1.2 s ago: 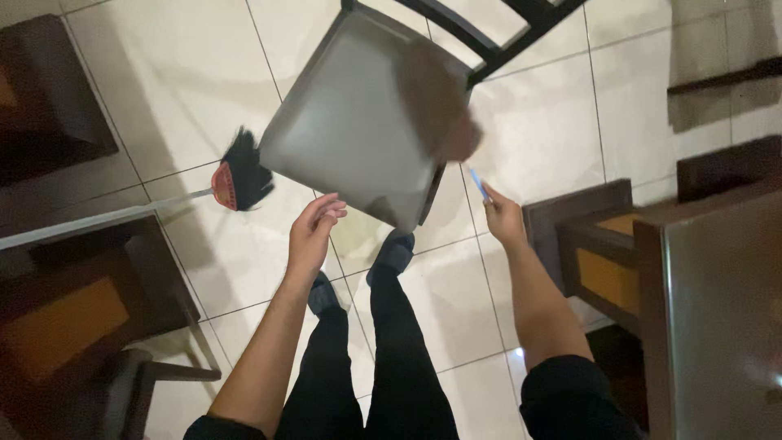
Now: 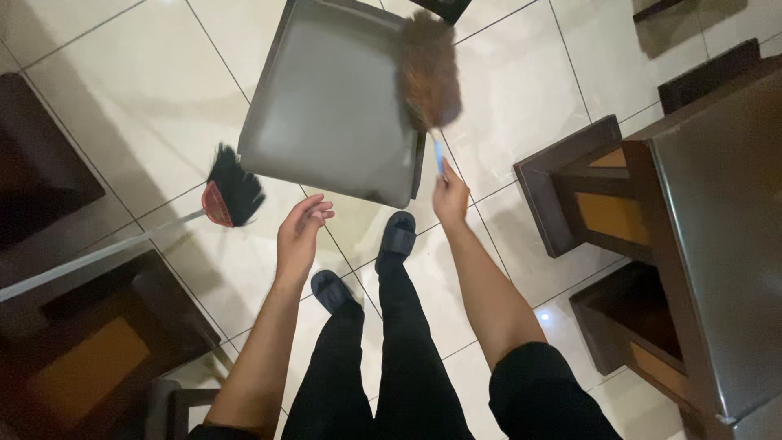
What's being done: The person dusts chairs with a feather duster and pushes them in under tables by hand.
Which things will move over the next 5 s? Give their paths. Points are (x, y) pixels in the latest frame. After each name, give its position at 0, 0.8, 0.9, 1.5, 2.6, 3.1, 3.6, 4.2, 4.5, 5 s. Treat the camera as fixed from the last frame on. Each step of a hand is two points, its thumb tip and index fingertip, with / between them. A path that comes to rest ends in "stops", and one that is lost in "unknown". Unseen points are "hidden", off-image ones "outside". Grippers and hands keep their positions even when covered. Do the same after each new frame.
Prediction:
brown feather duster with blue handle: (431, 88) (381, 148) (422, 92) outside outside outside outside (393, 43) (488, 20) (731, 75)
dark wooden chair with grey seat: (342, 98) (342, 98) (342, 98) (342, 98) (343, 20) (363, 65) (355, 115) (363, 152) (403, 139) (479, 139)
left hand: (318, 215)/(322, 197) (322, 168)/(320, 146) (322, 159)/(317, 135) (294, 44)/(293, 13) outside outside outside (544, 163)/(498, 152) (596, 209)/(564, 200) (707, 257)/(677, 242)
right hand: (439, 179)/(443, 158) (468, 184)/(462, 171) (501, 137)/(494, 126) outside outside outside outside outside outside outside/(696, 25)

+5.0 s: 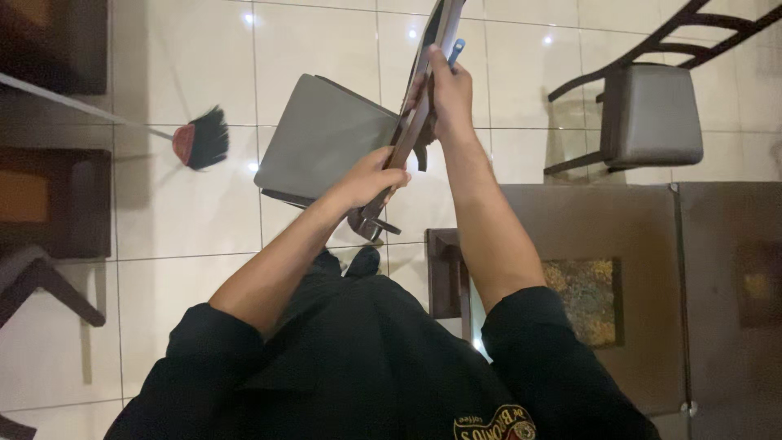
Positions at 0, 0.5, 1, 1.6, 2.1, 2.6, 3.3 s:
brown feather duster with blue handle: (437, 92) (464, 112) (516, 37) (443, 43) (474, 62) (515, 34) (604, 57)
dark wooden chair with grey seat: (373, 141) (383, 156) (387, 169) (373, 170) (372, 173) (367, 107) outside
left hand: (409, 174)/(405, 170) (405, 186)/(400, 181) (375, 196)/(379, 191) (249, 203)/(292, 195) (229, 155)/(286, 168) (219, 32)/(269, 65) outside
right hand: (435, 46)/(426, 63) (506, 52)/(479, 69) (547, 31)/(520, 35) (533, 39)/(504, 50) (561, 79)/(533, 88) (605, 74)/(573, 76) (629, 133)/(614, 118)

